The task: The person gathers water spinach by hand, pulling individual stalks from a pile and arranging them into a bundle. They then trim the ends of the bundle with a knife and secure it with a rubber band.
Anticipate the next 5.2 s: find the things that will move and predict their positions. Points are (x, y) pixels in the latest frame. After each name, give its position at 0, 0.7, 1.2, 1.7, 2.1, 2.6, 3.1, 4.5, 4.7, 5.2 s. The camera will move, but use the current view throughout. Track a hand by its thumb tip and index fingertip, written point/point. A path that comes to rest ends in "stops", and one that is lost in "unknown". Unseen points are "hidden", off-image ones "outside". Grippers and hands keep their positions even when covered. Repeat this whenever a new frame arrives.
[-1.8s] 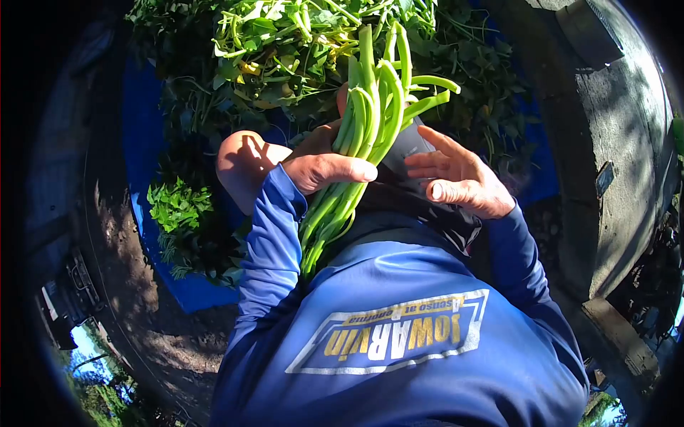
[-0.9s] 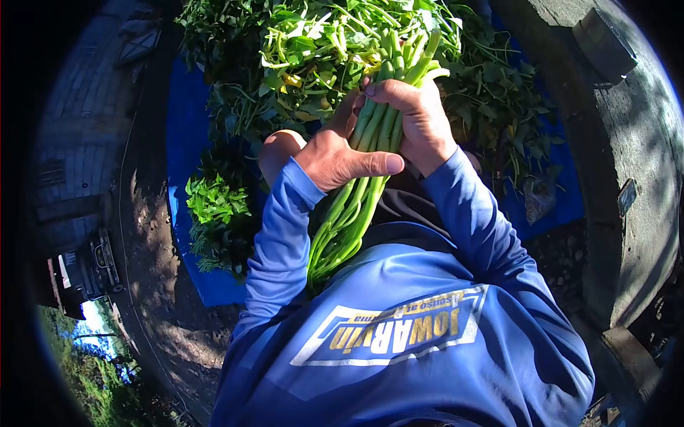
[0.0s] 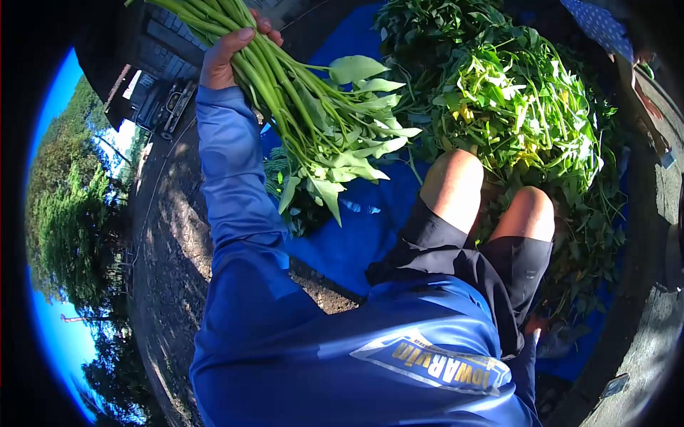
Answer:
bundle of water spinach: (283, 91) (552, 244) (558, 242) (560, 239) (548, 219) (547, 218) (494, 166) (460, 216) (473, 228) (485, 227)
curved knife with red handle: hidden (567, 329) (579, 289) (571, 303) (554, 298) hidden hidden hidden hidden hidden
left hand: (245, 36)/(258, 15) (556, 251)/(559, 251) (563, 257)/(568, 250) (570, 259)/(572, 254) (563, 224)/(565, 224) (568, 227)/(562, 219) (513, 171)/(520, 150) (480, 198)/(486, 214) (490, 238)/(500, 232) (499, 245)/(509, 233)
right hand: (534, 311)/(538, 313) (566, 336)/(568, 327) (584, 320)/(586, 306) (575, 306)/(581, 296) (549, 293)/(559, 293) (578, 184)/(588, 159) (577, 135)/(577, 108) (508, 224)/(509, 213) (543, 211)/(543, 203) (532, 217)/(533, 202)

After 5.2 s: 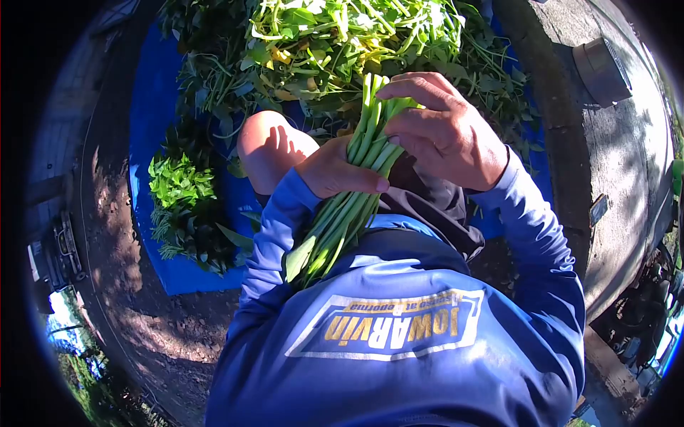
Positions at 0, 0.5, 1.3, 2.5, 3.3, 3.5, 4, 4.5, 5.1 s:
bundle of water spinach: (355, 181) (338, 175) (237, 177) (171, 247) hidden (104, 66) (92, 118) (121, 137) (137, 122)
left hand: (385, 189)/(391, 161) (357, 185)/(369, 171) (257, 190)/(251, 162) (157, 239)/(139, 223) unknown
right hand: (406, 136)/(396, 119) (405, 126)/(405, 72) (243, 102)/(238, 50) outside unknown

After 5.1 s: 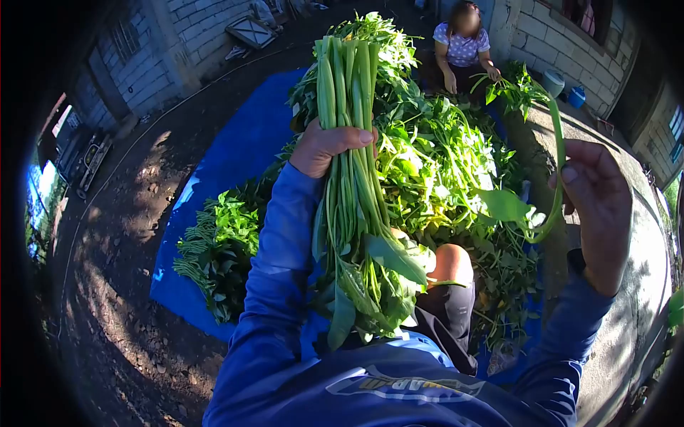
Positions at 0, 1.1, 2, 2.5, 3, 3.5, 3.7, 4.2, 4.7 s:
bundle of water spinach: (355, 187) (391, 206) (379, 280) (374, 306) (428, 310) (432, 311) (430, 308) (426, 303) (422, 300)
left hand: (367, 138)/(369, 120) (406, 140)/(408, 131) unknown
right hand: (563, 170)/(559, 145) (414, 172)/(420, 161) unknown

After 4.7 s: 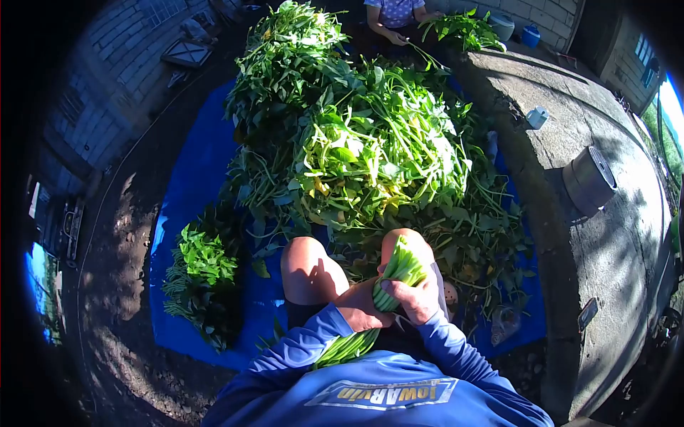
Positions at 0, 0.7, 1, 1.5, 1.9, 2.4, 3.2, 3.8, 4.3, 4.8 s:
bundle of water spinach: (374, 310) (398, 307) (407, 308) (409, 317) (409, 317) (409, 317) (395, 332) (389, 314) (403, 311) (377, 319)
thin green rubber band: hidden hidden (401, 273) (419, 280) (473, 272) (373, 287) (409, 319) (406, 303) (410, 310) (391, 301)
left hand: (395, 320)/(397, 292) (396, 239)/(408, 265) (399, 266)/(390, 269) (416, 279)/(406, 283) (429, 265)/(418, 283) (415, 307)/(417, 292) (413, 281)/(410, 294) (397, 324)/(388, 294) (397, 325)/(390, 300) (395, 307)/(391, 290)
right hand: (389, 286)/(394, 259) (407, 295)/(414, 259) (412, 297)/(423, 267) (473, 302)/(465, 293) (506, 313)/(474, 282) (400, 306)/(391, 280) (435, 285)/(406, 293) (434, 294)/(436, 281) (437, 296)/(434, 289) (427, 288)/(431, 285)

